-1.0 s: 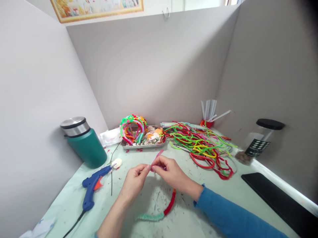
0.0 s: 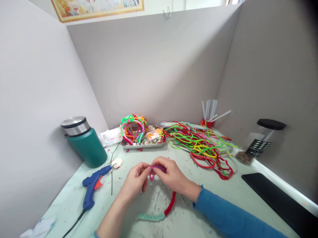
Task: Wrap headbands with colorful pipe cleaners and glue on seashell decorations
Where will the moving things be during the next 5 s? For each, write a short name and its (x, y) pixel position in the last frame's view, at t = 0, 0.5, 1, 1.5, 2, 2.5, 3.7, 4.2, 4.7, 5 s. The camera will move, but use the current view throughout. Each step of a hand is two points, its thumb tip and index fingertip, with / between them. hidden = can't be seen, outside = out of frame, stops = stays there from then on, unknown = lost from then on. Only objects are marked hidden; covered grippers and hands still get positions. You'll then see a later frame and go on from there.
pink pipe cleaner: (152, 175) (151, 175) (151, 174) (151, 173) (152, 174) (153, 171) (157, 180) (162, 189) (163, 186) (163, 185)
left hand: (154, 166)/(153, 170) (154, 167)/(152, 168) (151, 166)/(150, 166) (152, 167)/(150, 170) (153, 169)/(152, 172) (155, 171)/(153, 172) (156, 171)/(152, 172) (155, 173)/(152, 169) stops

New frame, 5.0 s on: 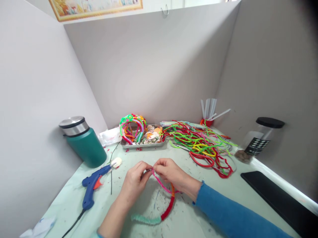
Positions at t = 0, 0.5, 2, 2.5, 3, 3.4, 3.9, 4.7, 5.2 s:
pink pipe cleaner: (162, 184) (163, 183) (152, 149) (139, 150) (151, 172) (150, 177) (149, 180) (134, 189) (125, 165)
left hand: (152, 171)/(154, 172) (153, 175)/(153, 171) (150, 169)/(153, 165) (151, 168)/(155, 169) (154, 168)/(154, 173) (154, 170)/(155, 175) (151, 173)/(153, 170) (151, 167)/(149, 174) (149, 164)/(147, 177)

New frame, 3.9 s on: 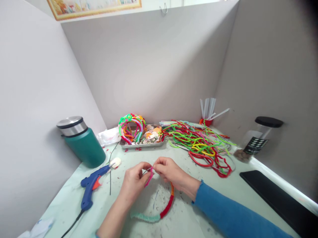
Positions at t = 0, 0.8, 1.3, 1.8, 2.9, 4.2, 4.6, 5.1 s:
multicolored wrapped headband: (172, 188) (172, 191) (172, 190) (172, 189) (173, 191) (171, 203) (171, 196) (170, 195)
pink pipe cleaner: (149, 180) (133, 190) (124, 165) (123, 166) (125, 161) (121, 168) stops
left hand: (150, 173)/(152, 170) (151, 167)/(148, 174) (148, 164)/(146, 177) (149, 163)/(146, 175) (153, 166)/(149, 172) (151, 169)/(149, 173) stops
right hand: (154, 168)/(155, 169) (153, 170)/(154, 172) (151, 169)/(154, 172) (152, 169)/(153, 170) (153, 173)/(156, 176) (155, 173)/(152, 174) stops

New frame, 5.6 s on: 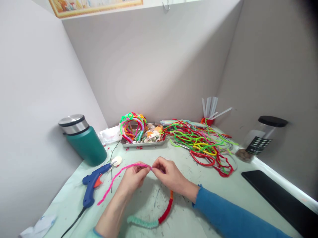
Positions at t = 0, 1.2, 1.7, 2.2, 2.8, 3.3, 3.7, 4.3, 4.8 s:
multicolored wrapped headband: (172, 194) (171, 195) (172, 189) (173, 188) (174, 187) (175, 186) (175, 186) stops
pink pipe cleaner: (122, 170) (123, 166) (123, 165) (125, 162) (133, 159) (119, 187) (148, 195) (147, 191) (140, 158)
left hand: (152, 168)/(149, 170) (152, 169)/(148, 174) (154, 167)/(151, 174) (151, 164)/(149, 172) (151, 169)/(156, 165) (152, 167)/(155, 169) (154, 169)/(155, 170) (155, 172)/(155, 169) (155, 169)/(152, 176)
right hand: (154, 169)/(153, 170) (156, 174)/(153, 177) (154, 171)/(155, 176) (155, 171)/(157, 174) (156, 167)/(160, 171) (156, 168)/(159, 171) (156, 169)/(160, 170) (156, 169)/(160, 171) (155, 171)/(159, 173)

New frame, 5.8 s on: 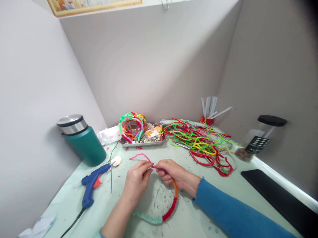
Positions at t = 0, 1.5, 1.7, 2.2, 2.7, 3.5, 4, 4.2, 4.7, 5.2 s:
pink pipe cleaner: (142, 155) (149, 196) (152, 196) (133, 167) (139, 163) (146, 157) (144, 159) (141, 158) (151, 172) (154, 182)
left hand: (151, 170)/(156, 165) (152, 175)/(154, 167) (150, 175)/(154, 171) (154, 169)/(155, 172) (151, 165)/(152, 176) (149, 169)/(155, 164) (150, 168)/(155, 166) (150, 168)/(156, 168) (153, 169)/(154, 167) (153, 170)/(153, 167)

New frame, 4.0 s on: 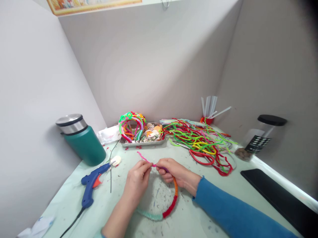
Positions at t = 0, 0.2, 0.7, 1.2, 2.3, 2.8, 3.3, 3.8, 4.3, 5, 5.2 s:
multicolored wrapped headband: (176, 184) (176, 184) (176, 184) (176, 186) (176, 187) (178, 186) (169, 182) (170, 190) (167, 184) (167, 184) (171, 191)
pink pipe cleaner: (144, 159) (140, 158) (151, 171) (154, 181) (158, 178) (158, 172) (135, 153) (145, 157) (138, 153) (135, 150) (141, 152)
left hand: (150, 167)/(155, 166) (150, 168)/(155, 167) (153, 168)/(153, 166) (153, 170)/(153, 166) (152, 171)/(154, 171) (151, 169)/(153, 173) (145, 164)/(145, 174) (149, 167)/(149, 173) (144, 163)/(145, 168) (144, 163)/(144, 165) (150, 165)/(150, 166)
right hand: (156, 166)/(160, 169) (157, 167)/(160, 170) (156, 167)/(159, 170) (157, 168)/(159, 171) (156, 168)/(160, 170) (156, 167)/(160, 171) (156, 170)/(158, 173) (153, 173)/(155, 176) (155, 163)/(160, 173) (154, 169)/(157, 175) (151, 173)/(152, 175)

